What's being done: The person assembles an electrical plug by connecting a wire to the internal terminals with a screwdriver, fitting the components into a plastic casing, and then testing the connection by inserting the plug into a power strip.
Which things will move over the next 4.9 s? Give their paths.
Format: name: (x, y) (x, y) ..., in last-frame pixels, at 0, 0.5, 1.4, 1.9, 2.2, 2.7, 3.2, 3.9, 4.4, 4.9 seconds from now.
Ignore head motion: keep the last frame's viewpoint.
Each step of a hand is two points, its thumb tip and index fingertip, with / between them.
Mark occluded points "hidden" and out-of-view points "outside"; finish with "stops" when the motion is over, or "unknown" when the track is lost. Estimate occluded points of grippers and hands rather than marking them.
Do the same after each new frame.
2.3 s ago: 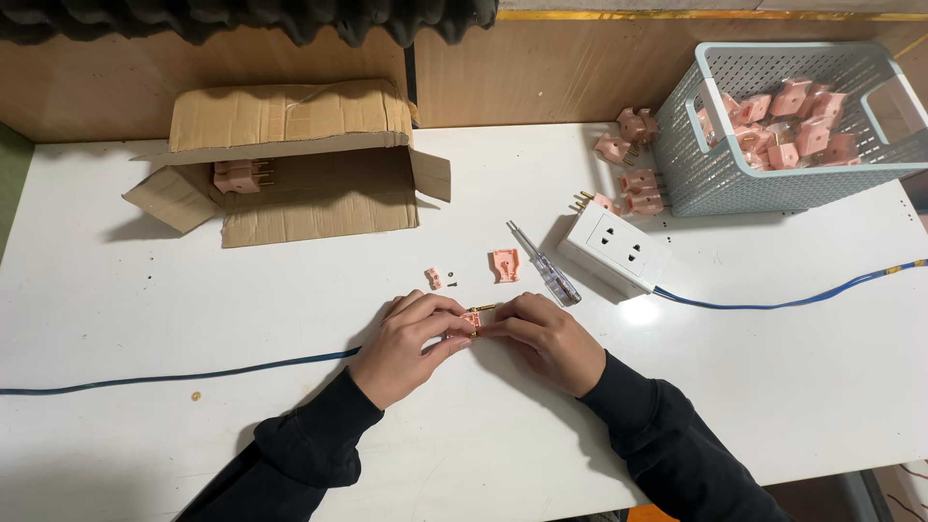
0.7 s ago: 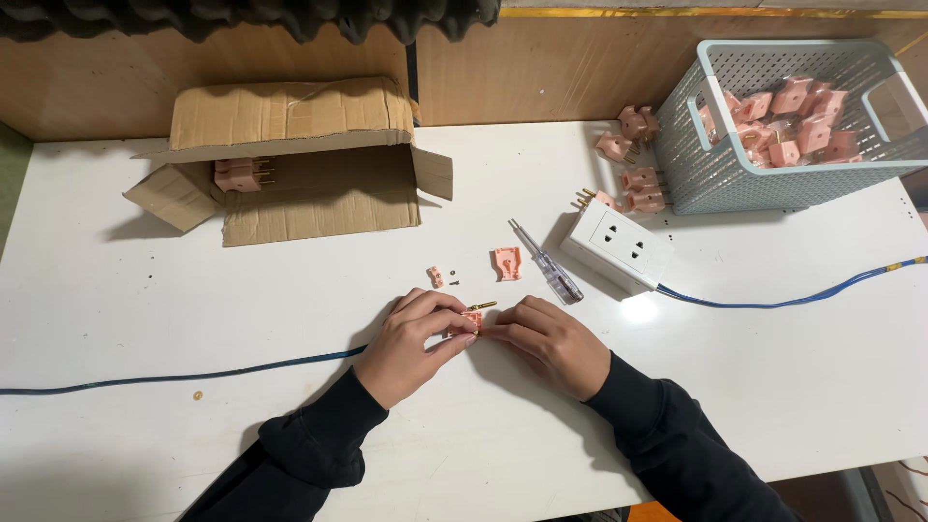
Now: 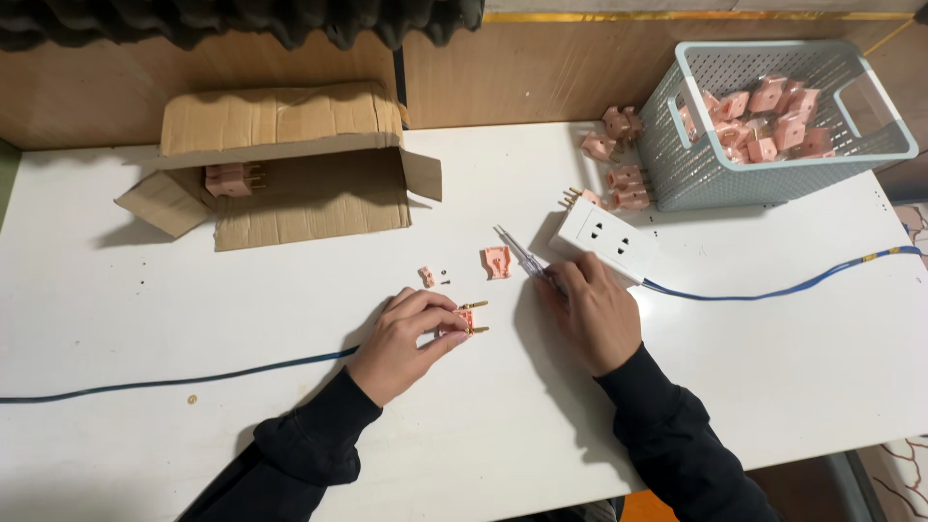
clear-handled tester screwdriver: (532, 265) (531, 248) (485, 295) (479, 296) (478, 303) (470, 311) stops
right hand: (544, 286)/(556, 277) (538, 258)/(538, 219) (490, 315)/(499, 283) (492, 311)/(490, 274) (494, 319)/(491, 285) (491, 322)/(485, 296) (491, 322)/(480, 289) (491, 314)/(482, 287) (498, 325)/(476, 297) (483, 327)/(475, 310)

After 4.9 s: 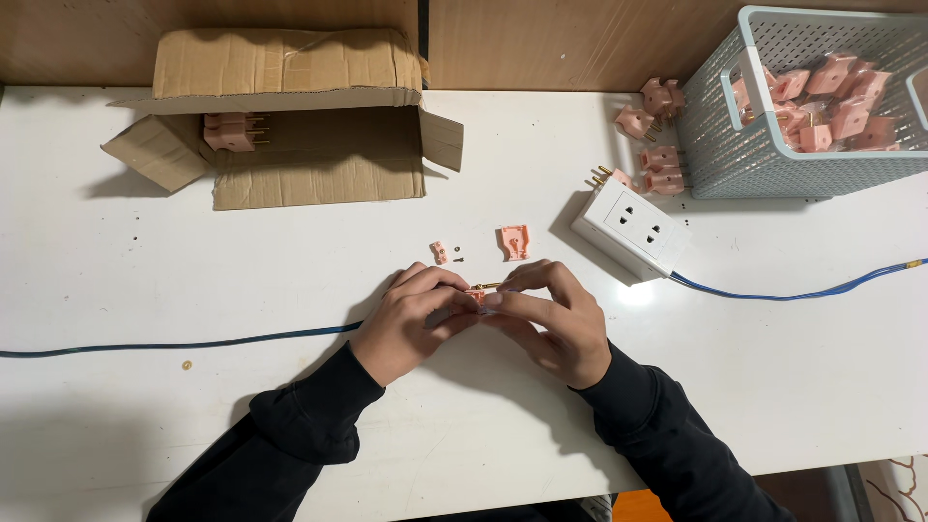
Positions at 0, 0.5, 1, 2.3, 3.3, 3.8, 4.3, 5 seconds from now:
clear-handled tester screwdriver: (493, 300) (494, 304) (490, 305) (489, 301) (490, 303) (494, 290) (516, 295) (542, 244)
left hand: (477, 315)/(473, 310) (479, 316)/(472, 307) (472, 317)/(470, 295) stops
right hand: (497, 315)/(491, 297) (502, 309)/(488, 284) (502, 323)/(488, 284) (507, 304)/(488, 273) (486, 307)/(478, 286) (497, 298)/(484, 267) (512, 298)/(518, 280) (546, 254)/(548, 231)

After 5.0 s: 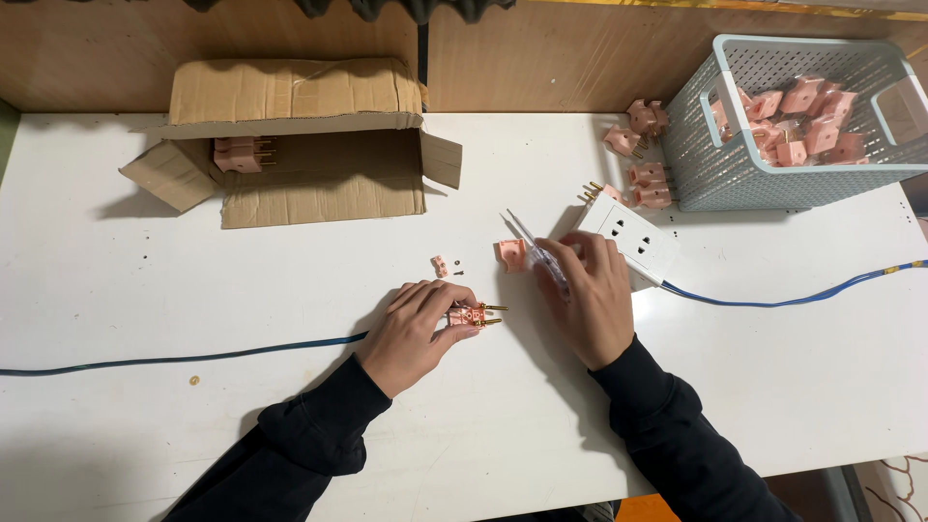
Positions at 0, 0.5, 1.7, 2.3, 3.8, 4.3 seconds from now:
small pink cord clamp: (439, 265) (439, 265) (439, 265) (439, 265) hidden (454, 321)
left hand: (475, 328)/(472, 303) (474, 328)/(474, 300) (467, 316)/(466, 296) (450, 308)/(465, 312) (456, 309)/(454, 300) (481, 331)/(470, 310)
right hand: (543, 265)/(544, 243) (495, 309)/(495, 305) (495, 314)/(489, 315) (503, 310)/(488, 313) (485, 329)/(490, 312) (494, 325)/(493, 312)

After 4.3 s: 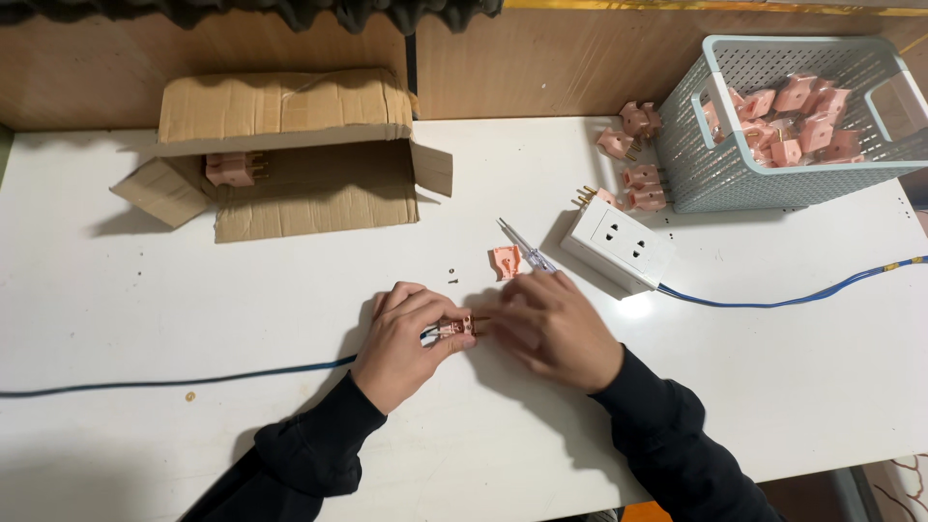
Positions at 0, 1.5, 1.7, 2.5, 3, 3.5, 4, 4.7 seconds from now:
clear-handled tester screwdriver: (532, 254) (511, 301) (508, 303) (484, 309) (480, 311) (467, 317) (477, 311) (477, 312)
left hand: (475, 339)/(465, 319) (472, 333)/(451, 327) stops
right hand: (489, 333)/(488, 320) (520, 304)/(513, 289) (516, 307)/(512, 287) (501, 311)/(484, 290) (480, 316)/(480, 293) (479, 325)/(464, 299) (487, 315)/(470, 288) (487, 315)/(474, 290)

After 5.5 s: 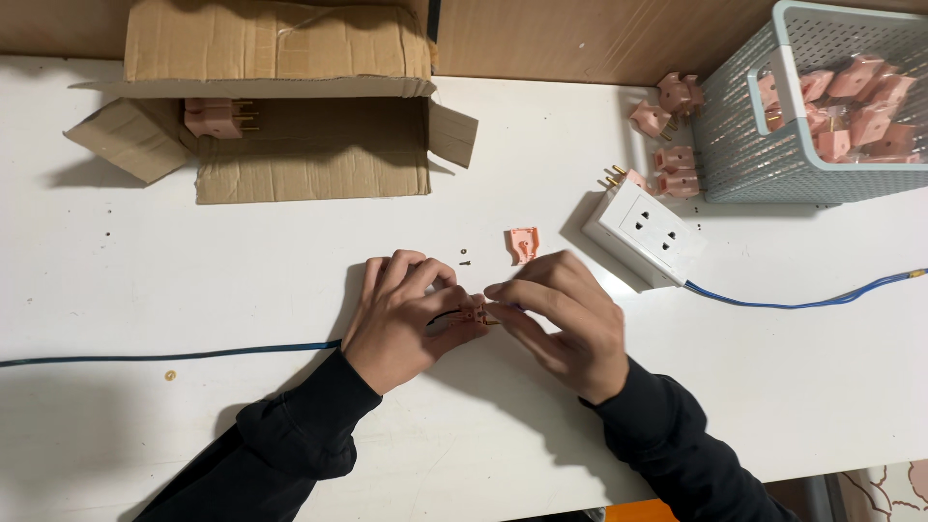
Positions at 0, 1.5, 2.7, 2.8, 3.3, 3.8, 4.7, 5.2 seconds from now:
clear-handled tester screwdriver: hidden (529, 332) (498, 329) (504, 320) (576, 288) (578, 244) (569, 251) (569, 251)
pink plug cover shell: (522, 244) (522, 244) (522, 244) (522, 244) (522, 244) (522, 244) (503, 282) (476, 304)
left hand: (485, 327)/(458, 317) (490, 333)/(474, 317) (486, 335)/(464, 318) (489, 337)/(470, 320) (488, 327)/(470, 307) (486, 326)/(482, 290) (452, 327)/(448, 296) (449, 321)/(442, 300)
right hand: (492, 309)/(491, 293) (506, 302)/(505, 283) (506, 308)/(504, 285) (509, 297)/(513, 271) (566, 284)/(599, 274) (578, 266)/(571, 249) (506, 299)/(510, 256) (476, 324)/(468, 297)

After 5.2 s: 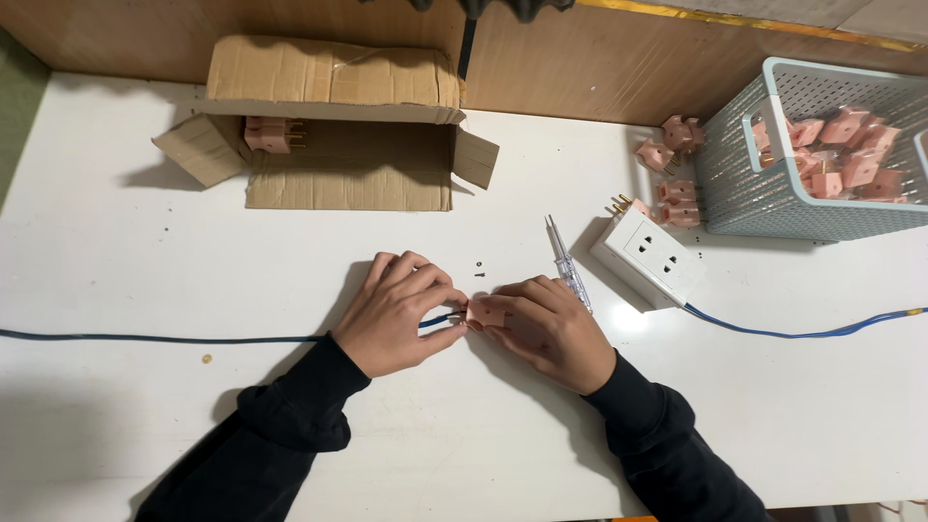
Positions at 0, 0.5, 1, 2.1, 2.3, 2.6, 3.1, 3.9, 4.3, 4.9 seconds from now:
pink plug body with brass pins: (480, 319) (477, 318) (479, 317) (486, 309) (494, 318) (499, 327) (495, 322) (469, 287) (446, 266) (472, 271)
pink plug cover shell: (489, 312) (481, 315) (479, 313) (482, 305) (490, 314) (494, 324) (490, 318) (464, 292) (444, 270) (471, 274)
tiny metal nut: (478, 264) (478, 264) (478, 264) (500, 256) (504, 304) (496, 312) hidden hidden hidden hidden
dark blue cable: (203, 341) (203, 339) (203, 339) (201, 346) (203, 342) (202, 339) (204, 338) (195, 341) (185, 337) (188, 347)
left hand: (463, 326)/(457, 307) (465, 332)/(457, 303) (470, 323)/(462, 303) (464, 313)/(467, 317) (471, 326)/(478, 329) (471, 336)/(486, 329) (481, 330)/(490, 330) (460, 287)/(461, 283) (448, 274)/(442, 250) (468, 283)/(469, 274)
right hand: (488, 329)/(482, 303) (487, 333)/(479, 316) (482, 332)/(476, 309) (502, 260)/(505, 258) (504, 300)/(499, 307) (502, 308)/(500, 312) (493, 317)/(484, 297) (506, 280)/(498, 269) (486, 281)/(487, 275) (485, 285)/(487, 279)

